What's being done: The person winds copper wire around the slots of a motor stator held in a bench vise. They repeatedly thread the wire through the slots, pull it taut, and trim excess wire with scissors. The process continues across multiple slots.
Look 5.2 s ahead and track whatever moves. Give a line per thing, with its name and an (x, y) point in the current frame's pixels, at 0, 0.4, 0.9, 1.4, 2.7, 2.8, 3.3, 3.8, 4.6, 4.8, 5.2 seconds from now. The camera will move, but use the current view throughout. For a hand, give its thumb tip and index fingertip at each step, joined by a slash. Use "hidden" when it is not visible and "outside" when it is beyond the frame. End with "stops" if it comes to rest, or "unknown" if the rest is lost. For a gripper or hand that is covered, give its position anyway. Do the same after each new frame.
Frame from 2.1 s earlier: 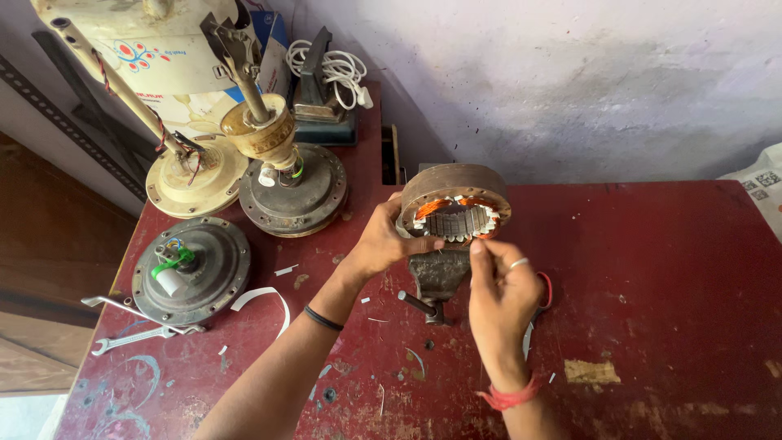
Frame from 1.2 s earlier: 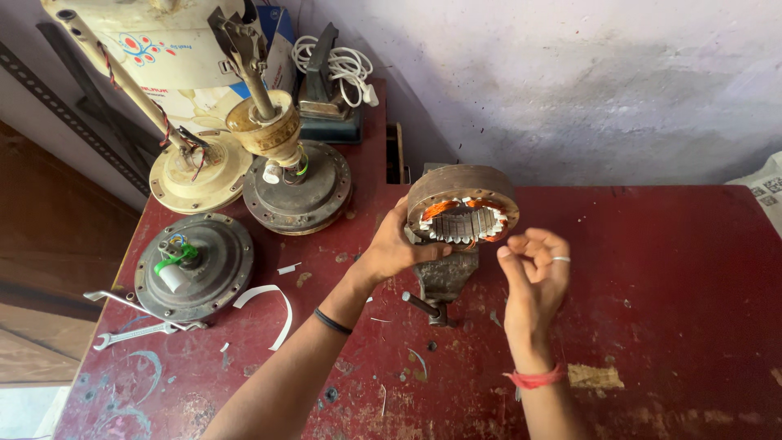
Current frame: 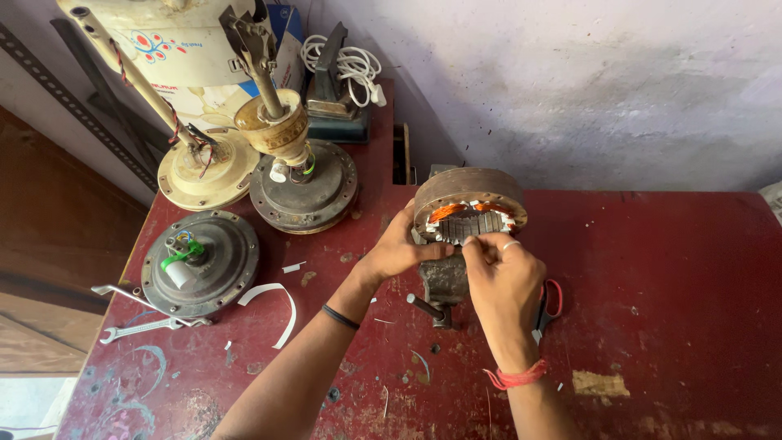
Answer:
thin copper winding wire: (468, 241) (477, 250) (479, 252) (479, 265) (465, 278) (466, 279) (467, 286) (474, 280) (479, 281) (477, 282) (480, 275)
left hand: (452, 253)/(447, 197) (446, 255)/(456, 211) (454, 252)/(457, 214) (452, 253)/(455, 207) (450, 256)/(454, 209) (450, 256)/(453, 207) (451, 253)/(449, 200) stops
right hand: (472, 240)/(473, 241) (476, 252)/(480, 258) (479, 255)/(479, 265) (475, 270)/(477, 283) (473, 253)/(483, 205) (473, 253)/(484, 204) (477, 255)/(488, 203) (478, 251)/(482, 212) (471, 251)/(483, 210) (473, 250)/(487, 213) (474, 250)/(490, 206)

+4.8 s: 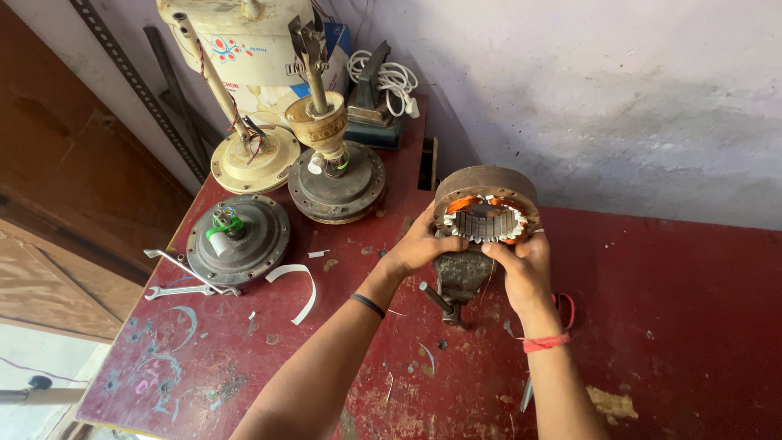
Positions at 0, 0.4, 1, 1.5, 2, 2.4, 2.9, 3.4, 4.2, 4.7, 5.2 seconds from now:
thin copper winding wire: (487, 279) (491, 271) (491, 271) (491, 250) (493, 286) (483, 282) (493, 250) (492, 281) (468, 338) (471, 353) (472, 348)
left hand: (466, 243)/(467, 196) (466, 245)/(468, 195) (466, 245)/(469, 197) (466, 246)/(468, 201) (464, 244)/(469, 200) (464, 246)/(466, 196) (464, 247)/(470, 206) (465, 247)/(471, 209) (428, 252)/(421, 216) (489, 290)/(498, 261) (485, 283)/(496, 263)
right hand: (486, 248)/(503, 215) (487, 247)/(507, 208) (489, 247)/(506, 207) (488, 258)/(501, 250) (496, 299)/(492, 303) (468, 392)/(475, 380) (485, 261)/(505, 250) (490, 289)/(492, 295) (461, 372)/(462, 380) (462, 383)/(464, 387) (475, 382)/(472, 382)

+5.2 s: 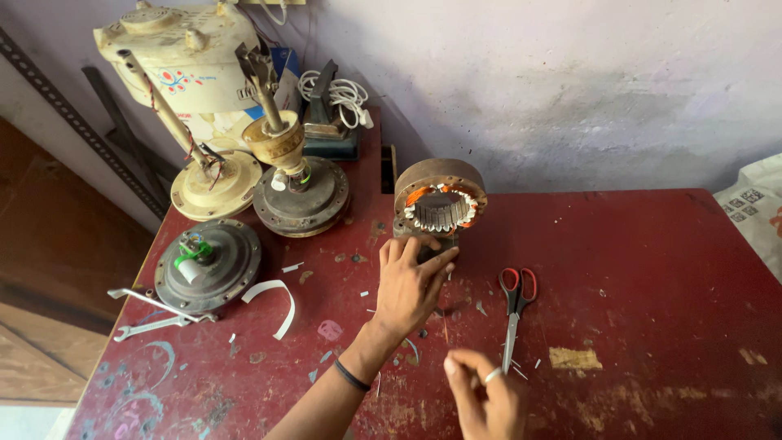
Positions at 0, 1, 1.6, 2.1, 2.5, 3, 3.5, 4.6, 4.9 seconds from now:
thin copper winding wire: (446, 330) (449, 209) (449, 204) (461, 215) (452, 214) (452, 234) (448, 240) stops
left hand: (449, 267)/(456, 247) (441, 257)/(432, 253) (437, 241)/(391, 218) (440, 245)/(409, 191) (434, 243)/(431, 197) (434, 242)/(432, 198) (431, 239)/(431, 199) (440, 240)/(438, 204) (439, 242)/(439, 208)
right hand: (454, 362)/(452, 364) (468, 217)/(477, 225) (470, 216)/(476, 227) (460, 217)/(465, 228) (452, 218)/(456, 220) (452, 241)/(460, 233) (446, 245)/(455, 243) (439, 255)/(446, 246) (436, 256)/(448, 248)

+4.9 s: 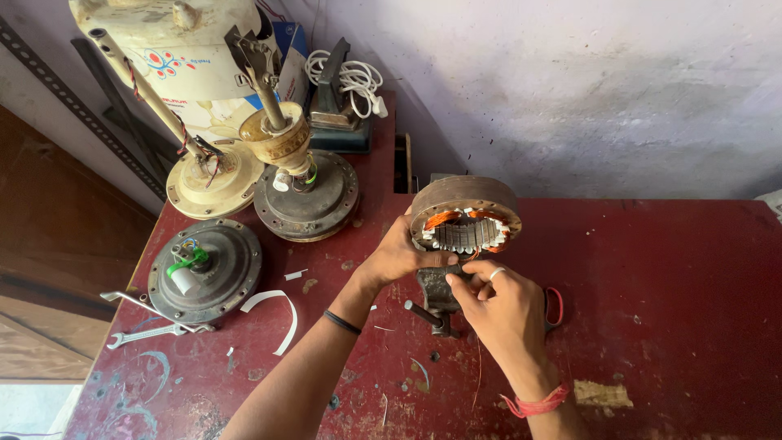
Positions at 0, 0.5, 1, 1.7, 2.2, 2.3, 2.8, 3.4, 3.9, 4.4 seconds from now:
thin copper winding wire: (468, 264) (467, 260) (469, 301) (477, 311) (478, 330) (478, 330) (475, 329) (474, 329) (473, 331) (478, 335)
left hand: (456, 264)/(458, 222) (454, 263)/(453, 211) (456, 261)/(456, 217) (453, 261)/(457, 220) (452, 265)/(455, 211) (452, 264)/(454, 211) (453, 264)/(455, 208) (456, 267)/(449, 202) (450, 258)/(451, 213) (455, 269)/(457, 216)
right hand: (452, 279)/(466, 270) (463, 265)/(469, 268) (474, 255)/(514, 242) (477, 253)/(513, 244) (477, 258)/(532, 215) (474, 260)/(524, 196) (474, 253)/(488, 203) (475, 259)/(485, 211) (467, 264)/(481, 213) (462, 265)/(482, 214)

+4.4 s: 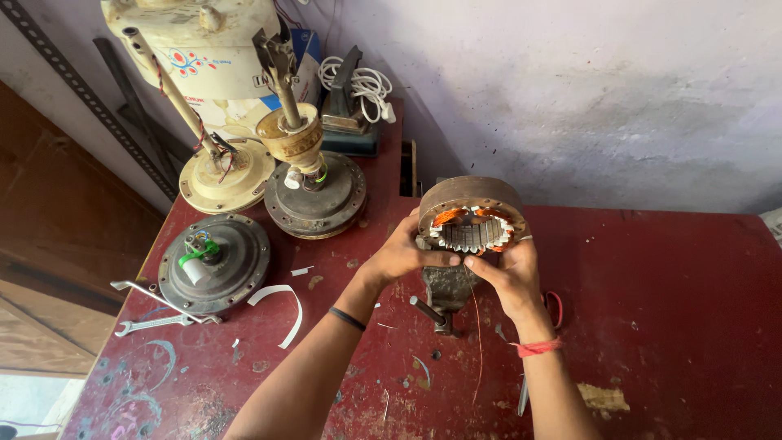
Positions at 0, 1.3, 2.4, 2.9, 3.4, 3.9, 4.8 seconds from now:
thin copper winding wire: (479, 328) (466, 274) (492, 260) (484, 276) (508, 344) (527, 317) (496, 327)
right hand: (466, 261)/(486, 213) (468, 276)/(478, 272) (496, 265)/(492, 272) (483, 280)/(481, 285) (487, 261)/(543, 211) (478, 254)/(492, 204) (477, 254)/(485, 205)

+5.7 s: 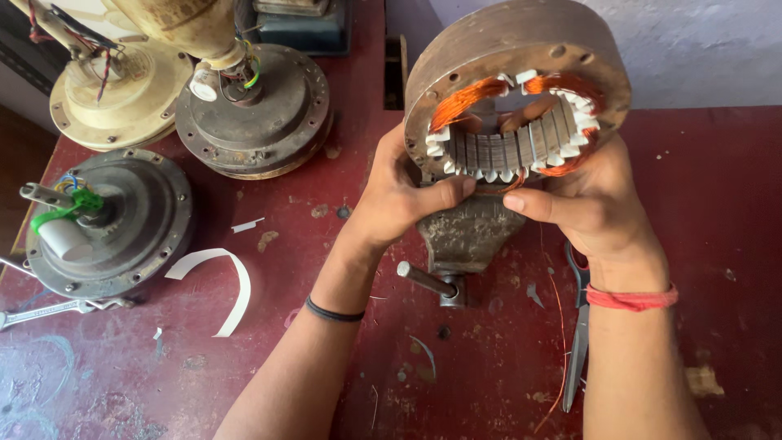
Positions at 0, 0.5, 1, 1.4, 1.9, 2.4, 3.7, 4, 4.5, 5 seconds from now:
thin copper winding wire: (561, 318) (567, 341) (561, 332) (561, 330) (569, 328) (572, 333) (566, 319) (562, 301) (565, 319) (571, 364)
left hand: (470, 190)/(471, 123) (472, 189)/(475, 130) (469, 190)/(474, 120) (472, 191)/(479, 116) (473, 191)/(482, 127) (472, 192)/(479, 117) (470, 190)/(472, 122) (469, 190)/(472, 118) (465, 193)/(469, 116) (470, 198)/(478, 140)
right hand: (518, 201)/(530, 123) (517, 192)/(527, 122) (518, 195)/(526, 115) (511, 186)/(528, 120) (523, 188)/(532, 118) (527, 185)/(531, 120) (526, 193)/(536, 113) (525, 187)/(539, 113) (526, 183)/(546, 96) (523, 205)/(540, 119)

